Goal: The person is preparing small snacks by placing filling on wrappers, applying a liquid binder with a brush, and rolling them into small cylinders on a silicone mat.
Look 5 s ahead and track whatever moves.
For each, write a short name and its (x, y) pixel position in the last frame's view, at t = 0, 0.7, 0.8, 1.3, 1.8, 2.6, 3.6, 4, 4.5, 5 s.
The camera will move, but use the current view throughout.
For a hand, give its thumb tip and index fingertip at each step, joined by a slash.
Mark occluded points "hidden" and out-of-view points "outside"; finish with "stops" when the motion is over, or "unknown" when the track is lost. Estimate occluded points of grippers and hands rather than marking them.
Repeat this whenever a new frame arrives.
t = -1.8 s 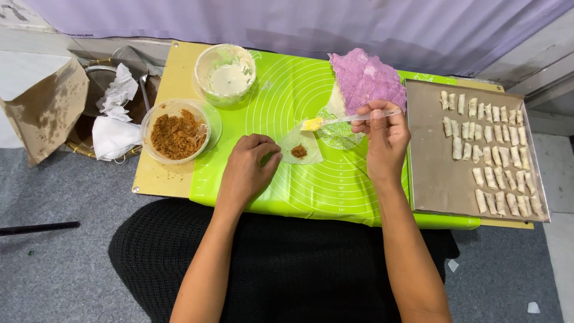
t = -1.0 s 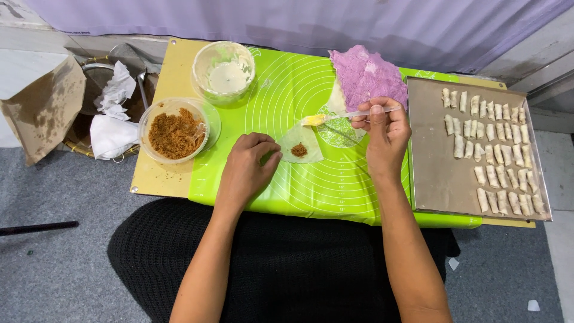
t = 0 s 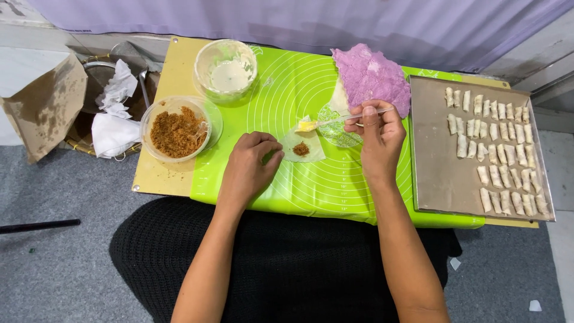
clear-handled brush with yellow bristles: (341, 119) (346, 115) (347, 117) (349, 117) (351, 116) (345, 115) (321, 103) (324, 102) (330, 102) (329, 104)
right hand: (370, 107)/(365, 106) (379, 103)/(372, 101) (378, 104)/(373, 103) (382, 103)/(376, 102) (385, 103)/(379, 101) (381, 105)/(372, 97) (333, 81)/(321, 81) (336, 78)/(325, 79) (347, 77)/(335, 76) (351, 77)/(338, 75)

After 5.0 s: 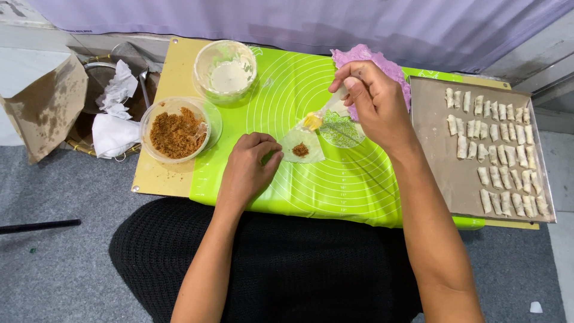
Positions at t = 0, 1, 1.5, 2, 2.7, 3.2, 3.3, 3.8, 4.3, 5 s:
clear-handled brush with yellow bristles: (329, 104) (323, 103) (338, 99) (288, 55) (259, 75) stops
left hand: (280, 155)/(280, 149) (280, 154)/(280, 149) (281, 153)/(280, 148) (281, 154)/(280, 148) (281, 150)/(279, 149) (282, 154)/(282, 150) (282, 154)/(282, 150) (281, 154)/(281, 151) (278, 152)/(274, 146) (274, 156)/(267, 149)
right hand: (350, 78)/(338, 75) (339, 79)/(326, 78) (356, 71)/(347, 74) (317, 41)/(316, 38) (295, 80)/(304, 57) (313, 145)/(313, 143) (316, 147)/(314, 147) (312, 170)/(307, 165) (315, 170)/(302, 162) (316, 171)/(301, 163)

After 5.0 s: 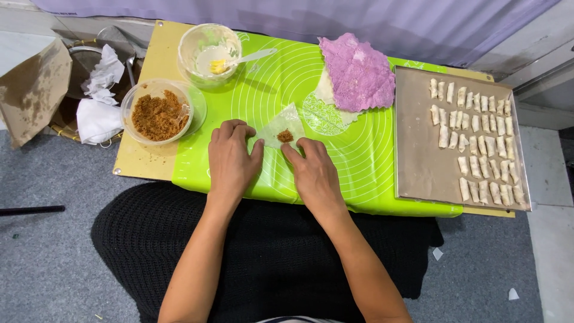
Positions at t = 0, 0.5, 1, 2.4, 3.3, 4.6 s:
left hand: (258, 143)/(251, 136) (260, 141)/(255, 140) (260, 138)/(258, 139) (275, 140)/(278, 127) (275, 137)/(279, 120) (276, 141)/(282, 133)
right hand: (299, 158)/(284, 151) (299, 157)/(284, 152) (300, 157)/(284, 152) (298, 158)/(284, 153) (299, 158)/(286, 153) (295, 155)/(292, 141)

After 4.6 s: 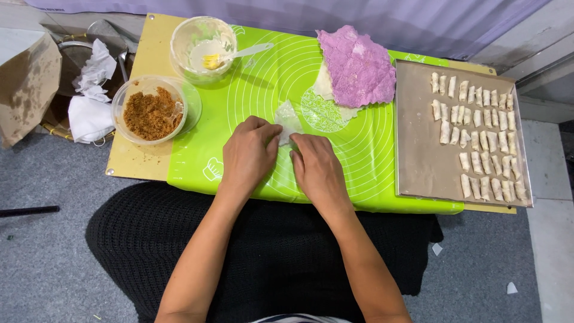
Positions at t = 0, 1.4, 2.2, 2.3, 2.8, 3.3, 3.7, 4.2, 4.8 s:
left hand: (274, 138)/(279, 130) (278, 140)/(285, 135) (279, 141)/(285, 135) (279, 141)/(284, 136) (277, 141)/(283, 133) (283, 140)/(284, 134) (283, 141)/(283, 134) (281, 140)/(286, 138) (279, 144)/(285, 141)
right hand: (294, 152)/(290, 138) (306, 142)/(310, 141) (293, 137)/(286, 131) (291, 139)/(286, 131) (294, 143)/(288, 134) (296, 132)/(293, 125) (295, 132)/(293, 124) (299, 134)/(292, 124) (293, 131)/(292, 128)

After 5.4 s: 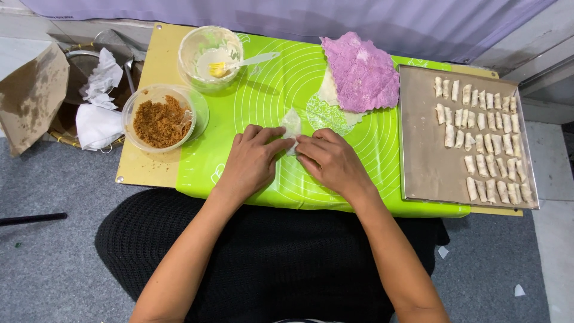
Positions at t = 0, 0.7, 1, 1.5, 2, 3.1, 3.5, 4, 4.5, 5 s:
left hand: (276, 148)/(292, 146) (287, 150)/(288, 143) (285, 148)/(286, 146) (284, 148)/(287, 148) (287, 145)/(287, 145) (288, 143)/(287, 143) (287, 142)/(287, 141) (287, 142)/(285, 139) (287, 139)/(286, 139) (287, 138)/(285, 130)
right hand: (299, 154)/(294, 150) (298, 147)/(293, 145) (296, 154)/(298, 149) (297, 146)/(294, 144) (298, 150)/(295, 149) (297, 144)/(297, 142) (301, 142)/(299, 143) (304, 139)/(302, 144) (299, 138)/(298, 141) (303, 135)/(304, 140)

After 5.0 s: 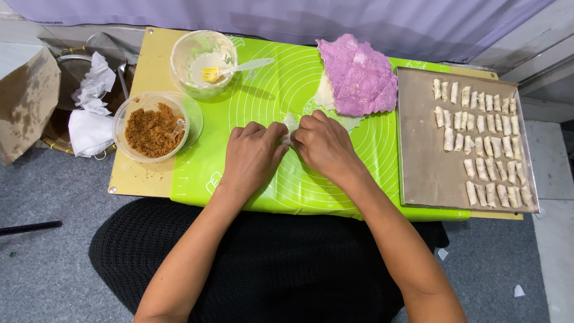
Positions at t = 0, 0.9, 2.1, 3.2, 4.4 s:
triangular wrapper with brown filling: (290, 132) (290, 130) (290, 128) (289, 125) (294, 120)
left hand: (284, 143)/(282, 136) (284, 140)/(283, 141) (283, 135)/(282, 134) (285, 127)/(280, 131) (286, 119)/(283, 123)
right hand: (300, 140)/(301, 145) (299, 136)/(300, 143) (300, 134)/(296, 139) (294, 126)/(293, 128) (297, 117)/(297, 113)

